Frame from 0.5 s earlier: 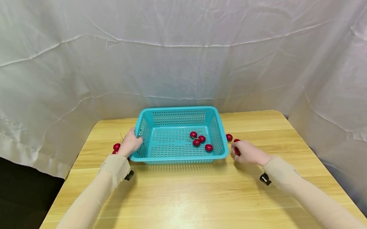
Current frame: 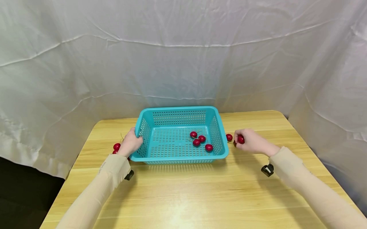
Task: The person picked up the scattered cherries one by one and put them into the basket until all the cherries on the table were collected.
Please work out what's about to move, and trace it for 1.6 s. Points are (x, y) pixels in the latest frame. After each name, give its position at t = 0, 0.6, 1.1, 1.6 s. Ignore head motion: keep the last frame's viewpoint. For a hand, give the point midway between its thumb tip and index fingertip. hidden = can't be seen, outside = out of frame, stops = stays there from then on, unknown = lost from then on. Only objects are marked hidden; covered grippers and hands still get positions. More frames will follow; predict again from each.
red cherry: (241, 139) (236, 125) (219, 116) (203, 113)
right hand: (238, 144) (233, 129) (216, 121) (200, 117)

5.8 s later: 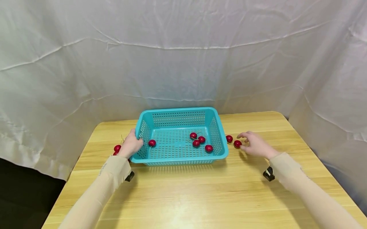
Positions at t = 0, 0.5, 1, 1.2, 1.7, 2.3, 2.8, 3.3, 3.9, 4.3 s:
red cherry: (237, 144) (239, 145) (240, 146) (240, 147) (240, 148) (242, 147) (244, 141) (242, 130) (223, 116) (205, 112)
right hand: (240, 142) (238, 146) (238, 148) (238, 150) (241, 152) (242, 152) (243, 146) (240, 135) (221, 119) (203, 115)

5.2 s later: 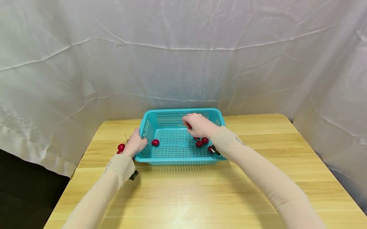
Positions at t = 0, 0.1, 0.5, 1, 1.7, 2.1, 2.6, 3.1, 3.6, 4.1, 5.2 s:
red cherry: (189, 127) (190, 129) (192, 135) (192, 157) stops
right hand: (189, 128) (189, 130) (193, 139) (197, 142) (200, 140) (204, 138) (212, 136) (223, 134) (232, 130) (228, 141) (232, 147)

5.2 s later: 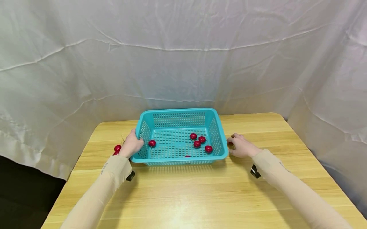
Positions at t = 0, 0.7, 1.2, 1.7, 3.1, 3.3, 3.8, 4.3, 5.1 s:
red cherry: (231, 144) (233, 147) (234, 147) (236, 146) (229, 119) (225, 116) (219, 116) (214, 125) (213, 132)
right hand: (228, 146) (234, 150) (236, 151) (236, 151) (227, 123) (223, 119) (216, 118) (212, 127) (210, 134)

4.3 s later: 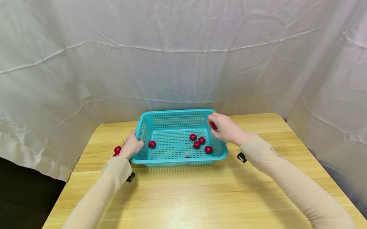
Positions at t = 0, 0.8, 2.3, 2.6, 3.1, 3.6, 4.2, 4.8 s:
red cherry: (214, 126) (212, 132) (205, 139) stops
left hand: (142, 135) (142, 136) (142, 136) (142, 136) (143, 135) (143, 132) (121, 141) (117, 156)
right hand: (212, 128) (210, 135) (215, 133) (219, 131) (220, 130) stops

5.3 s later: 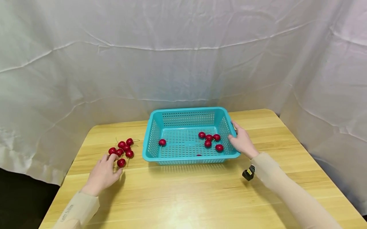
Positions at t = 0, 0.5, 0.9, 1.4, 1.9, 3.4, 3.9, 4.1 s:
red cherry: hidden hidden hidden hidden hidden (139, 122) (169, 112) hidden
left hand: (122, 165) (118, 172) (116, 176) (116, 179) (114, 180) (142, 127) (174, 110) (182, 113)

